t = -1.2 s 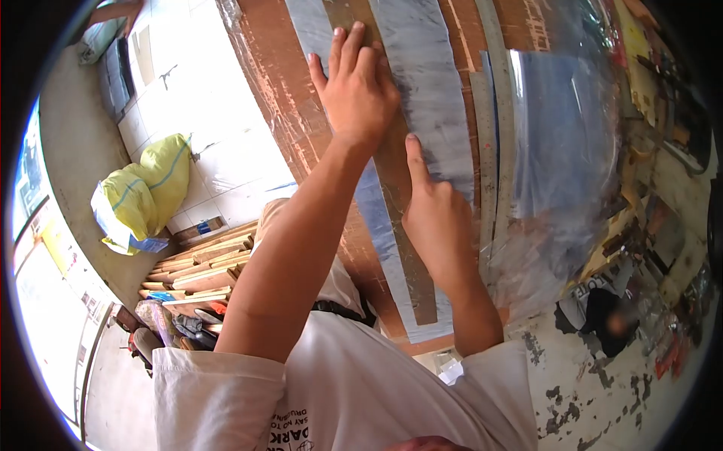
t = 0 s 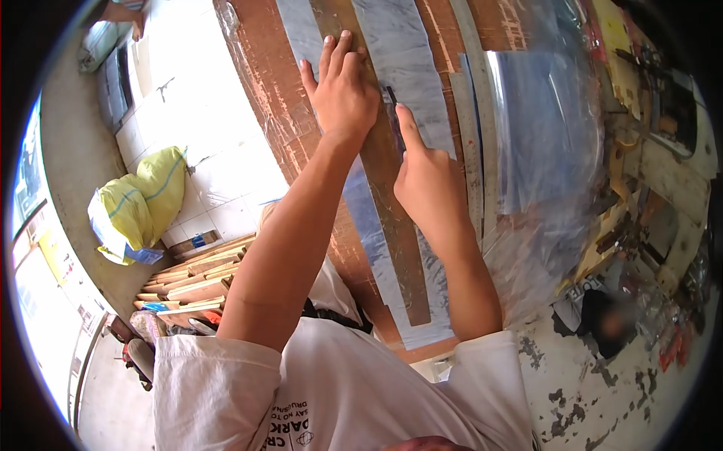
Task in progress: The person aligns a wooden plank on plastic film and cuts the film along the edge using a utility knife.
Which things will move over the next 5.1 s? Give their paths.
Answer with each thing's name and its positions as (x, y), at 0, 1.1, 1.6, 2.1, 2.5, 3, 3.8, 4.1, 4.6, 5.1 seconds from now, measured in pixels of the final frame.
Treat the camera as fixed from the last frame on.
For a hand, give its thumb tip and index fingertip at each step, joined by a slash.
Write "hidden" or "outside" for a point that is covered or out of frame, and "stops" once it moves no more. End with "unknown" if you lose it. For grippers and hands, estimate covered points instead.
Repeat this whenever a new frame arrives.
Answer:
utility knife: (394, 116) hidden (411, 197) (383, 95) hidden hidden (414, 211) (413, 149) (384, 102) hidden
left hand: (358, 69)/(362, 53) (359, 56)/(355, 40) (358, 65)/(353, 43) (359, 70)/(363, 54) (358, 65)/(355, 50) (358, 61)/(353, 48) (363, 65)/(365, 51) stops
right hand: (410, 166)/(404, 108) (415, 219)/(406, 165) (429, 242)/(418, 188) (399, 156)/(393, 101) (410, 192)/(399, 138) (418, 228)/(405, 172) (420, 258)/(419, 209) (415, 194)/(424, 143) (396, 156)/(394, 105) (411, 207)/(404, 151)

